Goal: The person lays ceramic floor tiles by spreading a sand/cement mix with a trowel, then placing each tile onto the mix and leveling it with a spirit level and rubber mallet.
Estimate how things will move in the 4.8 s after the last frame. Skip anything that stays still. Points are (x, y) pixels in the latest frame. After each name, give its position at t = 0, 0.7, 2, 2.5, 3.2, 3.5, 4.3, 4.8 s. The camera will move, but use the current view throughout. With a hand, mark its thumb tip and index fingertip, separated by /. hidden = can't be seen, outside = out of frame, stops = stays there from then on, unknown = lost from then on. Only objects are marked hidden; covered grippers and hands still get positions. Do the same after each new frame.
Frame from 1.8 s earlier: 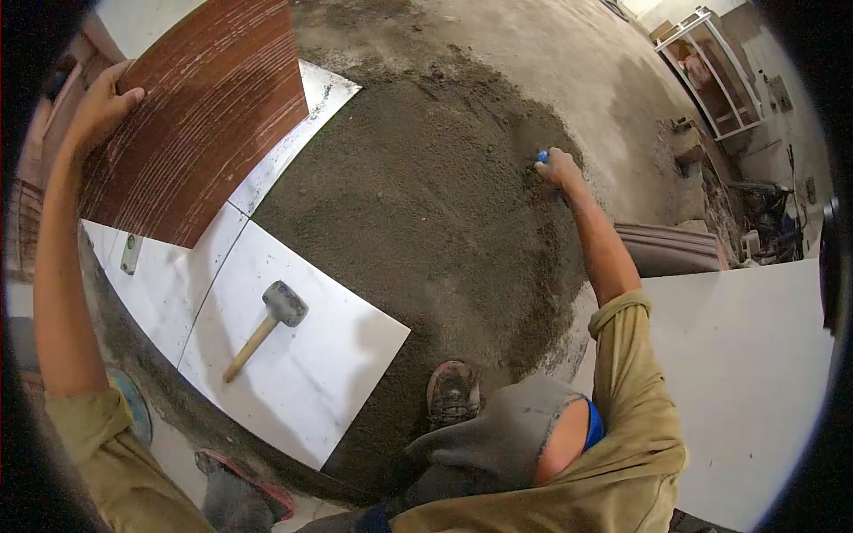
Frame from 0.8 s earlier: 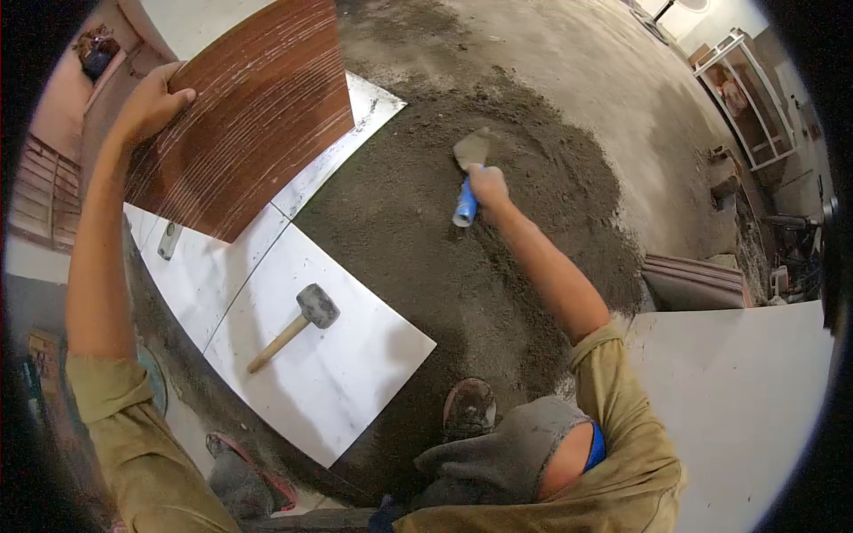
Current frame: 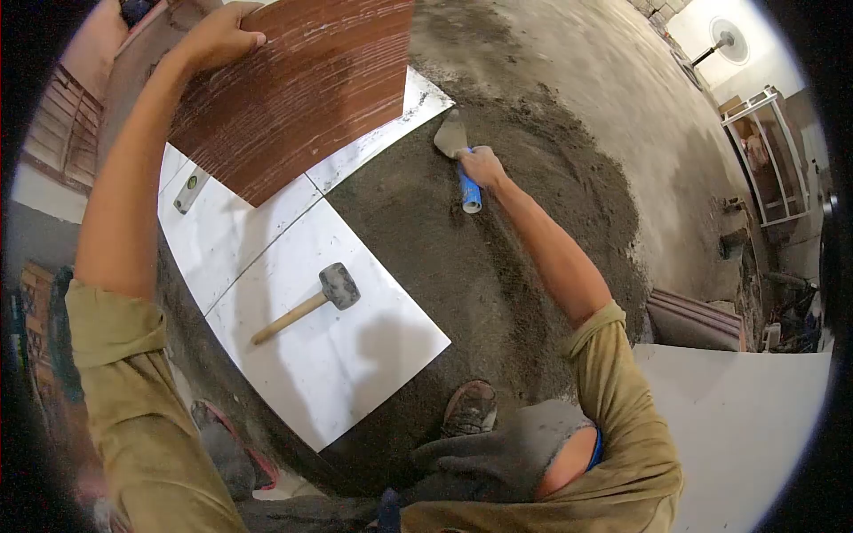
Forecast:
blue-handled trowel: (458, 156) (463, 176) hidden hidden (432, 179) (497, 145) (478, 161) hidden
white marble-look tile with brown back: (293, 87) (287, 113) hidden hidden (290, 103) (294, 97) (292, 95) hidden
right hand: (461, 160)/(461, 160) (464, 183)/(462, 195) unknown

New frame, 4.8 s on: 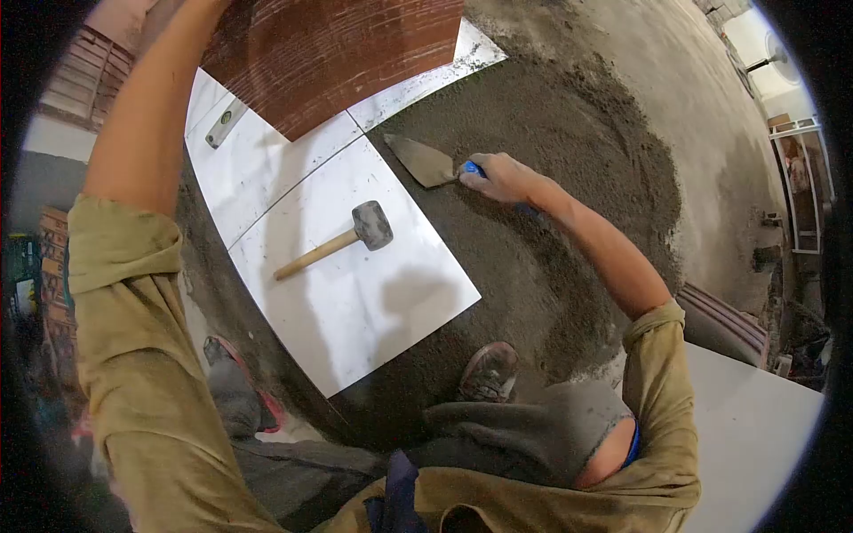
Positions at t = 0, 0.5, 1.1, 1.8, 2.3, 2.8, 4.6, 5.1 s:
blue-handled trowel: hidden hidden (569, 147) (500, 178) (479, 165) (489, 196) hidden hidden
white marble-look tile with brown back: hidden hidden (334, 56) (328, 58) (325, 59) (320, 67) hidden hidden

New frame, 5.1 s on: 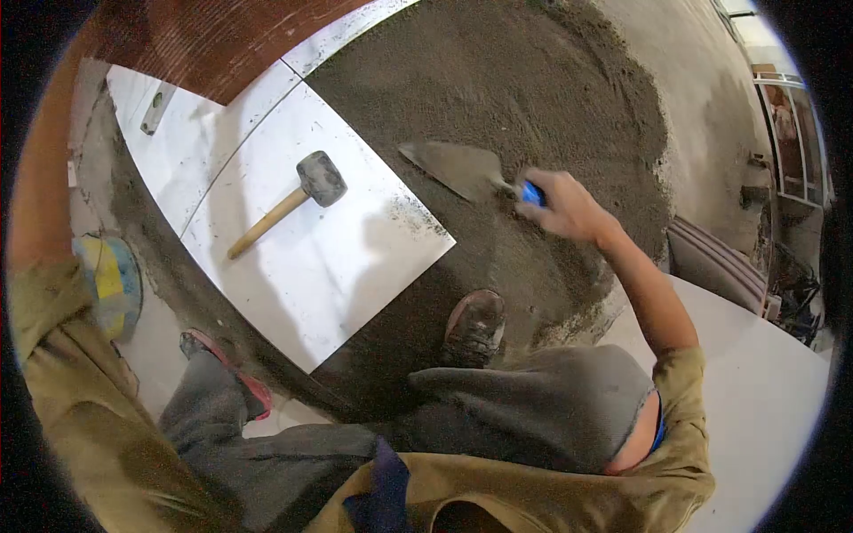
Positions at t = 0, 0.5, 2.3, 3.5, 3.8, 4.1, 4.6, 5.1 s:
blue-handled trowel: hidden hidden (605, 182) (539, 81) (602, 120) (643, 193) (590, 147) (556, 116)

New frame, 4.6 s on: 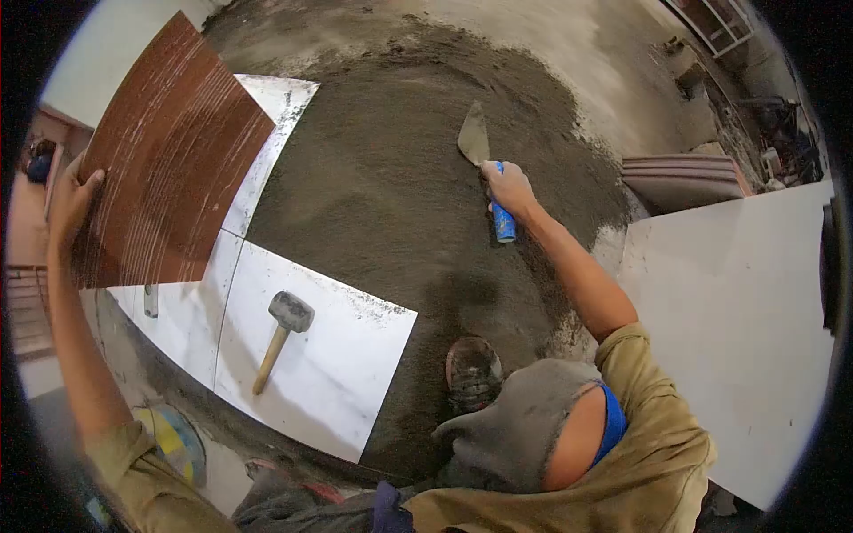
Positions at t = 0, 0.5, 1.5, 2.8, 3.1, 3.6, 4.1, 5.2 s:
blue-handled trowel: (484, 167) (442, 160) (456, 292) (482, 236) (474, 143) (371, 248) (415, 188) (586, 190)
white marble-look tile with brown back: (171, 163) (167, 166) (163, 235) (169, 225) (166, 220) (166, 210) (164, 177) (165, 167)
right hand: (486, 166)/(491, 186) (448, 150)/(465, 152) (476, 294)/(482, 282) (506, 234)/(495, 211) (483, 154)/(493, 142) (378, 244)/(396, 254) (438, 190)/(433, 175) (576, 197)/(585, 196)

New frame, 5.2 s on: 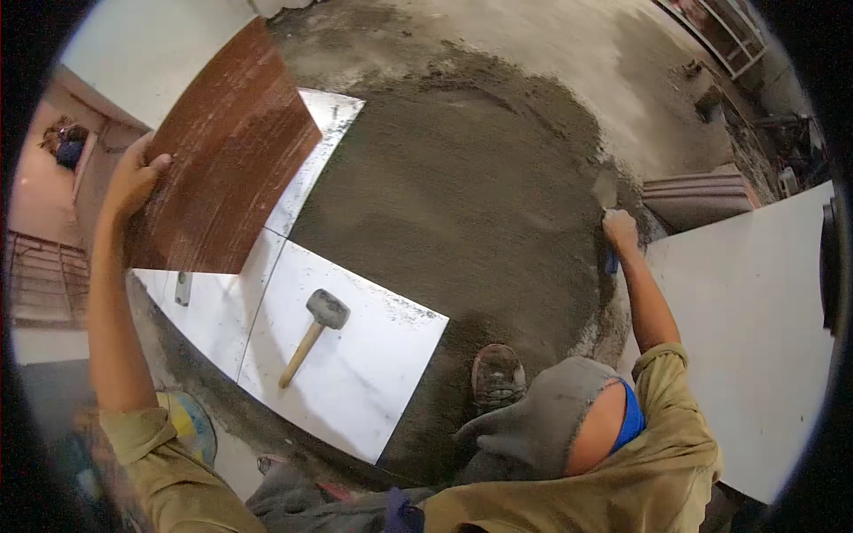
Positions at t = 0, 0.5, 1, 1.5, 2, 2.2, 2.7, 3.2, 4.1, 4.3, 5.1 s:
white marble-look tile with brown back: (224, 157) (267, 209) (335, 236) (397, 208) (399, 204) (397, 205) (397, 205) (393, 210) (398, 210) (402, 215) (394, 208)
left hand: (166, 155)/(169, 133) (272, 244)/(255, 224) (249, 291)/(259, 291) (331, 258)/(330, 255) (336, 254)/(330, 256) (334, 254)/(332, 253) (335, 252)/(330, 252) (342, 255)/(327, 259) (340, 263)/(300, 237) (338, 263)/(300, 237) (335, 262)/(293, 242)
right hand: (599, 217)/(608, 216) (280, 187)/(279, 216) (365, 253)/(363, 247) (478, 217)/(471, 202) (474, 212)/(467, 196) (472, 211)/(467, 195) (474, 209)/(467, 193) (473, 212)/(465, 200) (473, 220)/(485, 225) (474, 219)/(490, 227) (496, 168)/(507, 146)

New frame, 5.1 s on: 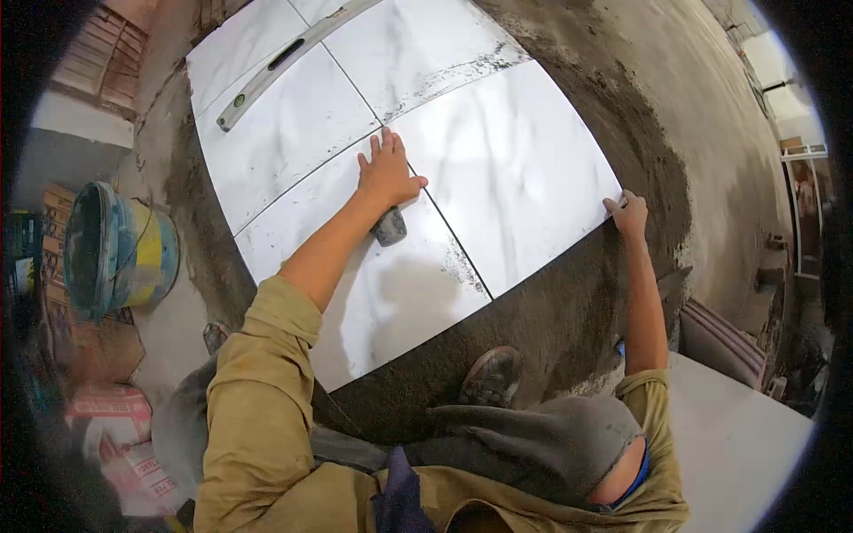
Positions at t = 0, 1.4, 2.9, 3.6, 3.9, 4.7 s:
white marble-look tile with brown back: (507, 171) (506, 189) (512, 189) (517, 181) (519, 170) (514, 168)
rubber mallet with wooden handle: (376, 233) (376, 233) (546, 210) (531, 228) (526, 108) (501, 115)
left hand: (422, 181)/(391, 134) (395, 143)/(379, 124) (497, 185)/(487, 138) (497, 186)/(485, 139) (497, 189)/(473, 117) (494, 190)/(467, 117)
right hand: (605, 201)/(624, 191) (603, 201)/(620, 201) (562, 253)/(555, 252) (565, 255)/(553, 266) (547, 141)/(546, 138) (523, 143)/(524, 130)

